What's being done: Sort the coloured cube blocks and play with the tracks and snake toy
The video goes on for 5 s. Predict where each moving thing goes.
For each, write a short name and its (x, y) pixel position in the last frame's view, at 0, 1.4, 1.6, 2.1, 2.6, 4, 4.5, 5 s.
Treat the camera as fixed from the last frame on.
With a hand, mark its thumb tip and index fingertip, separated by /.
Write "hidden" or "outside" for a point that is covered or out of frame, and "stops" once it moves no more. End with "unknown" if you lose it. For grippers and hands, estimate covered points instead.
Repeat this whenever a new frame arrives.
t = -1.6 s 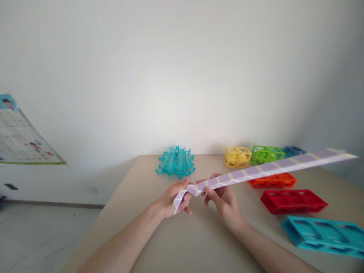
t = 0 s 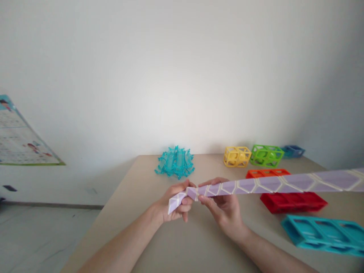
purple and white snake toy: (256, 185) (222, 178) (233, 175) (223, 178) (246, 173) (223, 170) (259, 173) (260, 171)
left hand: (188, 179)/(195, 189) (193, 187)/(197, 198) (194, 186)/(203, 198) (196, 188)/(202, 193) (196, 188)/(208, 199) (195, 193)/(202, 198) (194, 187)/(205, 197) (192, 185)/(207, 205)
right hand: (201, 197)/(211, 186) (204, 194)/(201, 188) (200, 198)/(205, 187) (208, 187)/(203, 188) (201, 200)/(206, 190) (201, 194)/(202, 186) (203, 195)/(204, 186) (201, 194)/(204, 184)

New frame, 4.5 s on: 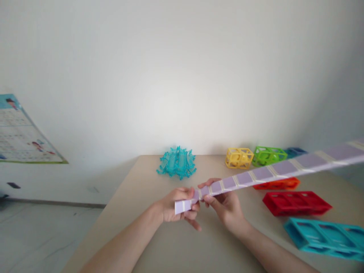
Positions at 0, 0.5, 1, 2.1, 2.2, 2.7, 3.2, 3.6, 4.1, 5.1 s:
purple and white snake toy: (262, 174) (262, 173) (267, 173) (265, 185) (265, 201) (266, 171) (254, 173) (264, 166) (269, 170) (195, 140)
left hand: (196, 188)/(207, 198) (194, 185)/(209, 206) (195, 184)/(205, 195) (191, 186)/(191, 188) (192, 187)/(193, 185) (197, 189)/(200, 196) (196, 188)/(196, 198) (197, 191)/(199, 202) (200, 197)/(199, 190) (156, 165)/(143, 152)
right hand: (205, 195)/(206, 187) (203, 195)/(206, 185) (205, 187)/(210, 186) (199, 205)/(203, 194) (199, 205)/(205, 195) (213, 183)/(220, 179) (212, 183)/(217, 180) (211, 183)/(219, 179) (206, 188)/(213, 182) (203, 137)/(202, 144)

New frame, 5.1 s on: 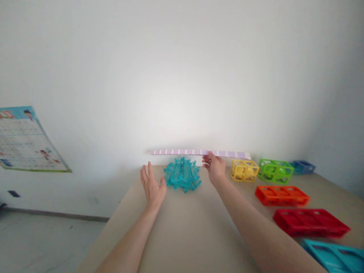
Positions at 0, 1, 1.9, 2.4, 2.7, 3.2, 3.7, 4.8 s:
purple and white snake toy: (200, 152) (193, 164) stops
orange cube block: (282, 196) (282, 196) (282, 196) (282, 196) (277, 194) (242, 210) (230, 216) (223, 214)
red cube block: (311, 223) (311, 223) (311, 223) (297, 221) (288, 210) (250, 232) (232, 240) (230, 234)
light blue cube block: (336, 256) (336, 256) (345, 265) (326, 248) (312, 233) (273, 269) outside (249, 268)
green cube block: (283, 171) (283, 171) (283, 171) (283, 171) (283, 171) (283, 171) (277, 168) (256, 172)
green cube block: (267, 170) (267, 170) (267, 170) (267, 170) (267, 170) (267, 170) (266, 170) (245, 175)
yellow cube block: (238, 170) (238, 170) (238, 170) (238, 170) (238, 170) (238, 170) (238, 170) (223, 190)
yellow cube block: (251, 171) (251, 171) (251, 171) (251, 171) (251, 171) (251, 171) (251, 171) (234, 185)
left hand: (161, 176)/(149, 163) (169, 176)/(167, 168) (167, 176)/(164, 168) (167, 176)/(164, 169) (167, 176)/(164, 170) (194, 203)/(196, 185) (219, 242)/(227, 223) (208, 218)/(206, 189)
right hand: (208, 149)/(208, 156) (208, 176)/(207, 174) (301, 233)/(305, 205) (287, 223)/(291, 197) (277, 211)/(283, 191) (234, 244)/(235, 213) (269, 174)/(264, 159) (245, 181)/(238, 179)

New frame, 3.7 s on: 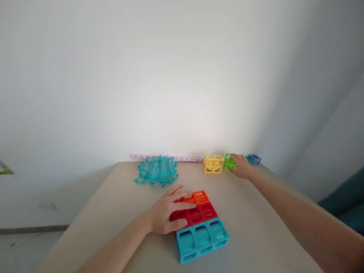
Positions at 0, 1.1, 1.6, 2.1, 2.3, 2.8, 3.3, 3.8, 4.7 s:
orange cube block: (196, 198) (191, 198) (200, 193) (200, 193) (200, 193) (185, 200) (184, 200) (186, 198) (185, 191)
red cube block: (195, 215) (195, 212) (176, 224) (176, 224) (176, 224) (190, 215) (189, 215) (191, 213) (191, 207)
light blue cube block: (202, 239) (204, 232) (199, 233) (199, 233) (199, 233) (202, 236) (201, 235) (199, 234) (201, 210)
green cube block: (235, 160) (219, 162) (159, 176) (156, 189) (154, 189) (155, 193) (154, 198) (156, 200) (156, 201)
green cube block: (229, 162) (212, 166) (151, 193) (152, 202) (153, 202) (154, 206) (150, 214) (150, 216) (148, 215)
yellow cube block: (208, 164) (194, 179) (147, 249) (145, 252) (148, 254) (155, 258) (139, 266) (134, 267) (141, 263)
yellow cube block: (218, 164) (203, 174) (153, 219) (151, 223) (151, 225) (154, 229) (146, 236) (143, 237) (141, 237)
left hand: (187, 221)/(195, 206) (179, 204)/(180, 180) unknown
right hand: (231, 165)/(228, 153) (211, 171)/(207, 169) (154, 210)/(148, 210) (167, 204)/(152, 196) (193, 192)/(187, 184) (195, 191)/(193, 192) (196, 191)/(194, 193) (200, 190)/(199, 191) (161, 272)/(139, 242)

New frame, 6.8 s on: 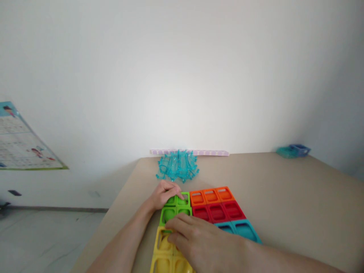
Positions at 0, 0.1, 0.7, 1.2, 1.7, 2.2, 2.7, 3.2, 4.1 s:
orange cube block: (211, 195) (211, 195) (211, 195) (211, 195) (224, 191) (258, 195) (278, 207) (278, 207) (217, 192)
red cube block: (217, 212) (217, 212) (217, 212) (217, 212) (240, 203) (247, 212) (253, 221) (260, 230) (247, 227)
light blue cube block: (236, 231) (236, 231) (236, 231) (236, 231) (218, 243) (265, 247) (259, 248) (259, 248) (249, 251)
green cube block: (178, 199) (177, 200) (178, 199) (170, 198) (167, 197) (170, 209) (190, 219) (191, 223) (190, 251)
green cube block: (173, 215) (175, 217) (178, 214) (176, 214) (190, 206) (208, 186) (213, 181) (209, 182) (203, 192)
yellow cube block: (171, 265) (175, 266) (171, 264) (183, 262) (197, 255) (204, 218) (201, 202) (201, 205) (197, 226)
yellow cube block: (166, 240) (168, 244) (167, 239) (177, 237) (192, 227) (205, 201) (208, 191) (205, 192) (200, 207)
left hand: (179, 189)/(184, 199) (179, 189)/(183, 199) (182, 197)/(183, 199) (175, 195)/(177, 197) (171, 192)/(174, 194) (174, 205)/(182, 191) (190, 205)/(189, 188) (189, 195)/(190, 192) (199, 221)/(202, 192)
right hand: (178, 266)/(167, 244) (180, 265)/(169, 248) (178, 261)/(168, 239) outside/(172, 233) outside/(187, 222) (219, 238)/(205, 198) (207, 215)/(209, 185) (210, 218)/(205, 188) (223, 229)/(229, 211)

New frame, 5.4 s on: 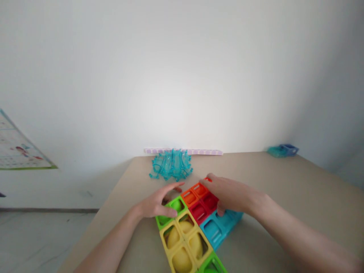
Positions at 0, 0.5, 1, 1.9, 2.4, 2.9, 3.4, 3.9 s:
orange cube block: (195, 191) (181, 190) (174, 206) (174, 195) stops
red cube block: (205, 206) (191, 201) (186, 210) stops
light blue cube block: (221, 225) (206, 217) (202, 210) stops
green cube block: (212, 265) (224, 260) hidden hidden hidden (266, 247) (223, 201) (223, 200)
green cube block: (171, 212) (162, 237) (162, 258) stops
yellow cube block: (191, 253) (197, 254) (205, 259) (202, 259) (217, 259) (236, 225) (214, 202) (214, 203)
yellow cube block: (179, 229) (179, 245) (184, 258) stops
left hand: (178, 215)/(185, 185) (182, 207)/(182, 196) (184, 219)/(185, 209) (183, 245)/(201, 227) (180, 243)/(200, 228) (180, 243)/(199, 227) (183, 243)/(200, 227) (185, 243)/(200, 225)
right hand: (221, 209)/(205, 190) (207, 212)/(205, 203) (218, 266)/outside (208, 262)/outside (226, 265)/outside (247, 221)/(238, 217) (220, 199)/(216, 193) (220, 199)/(215, 195)

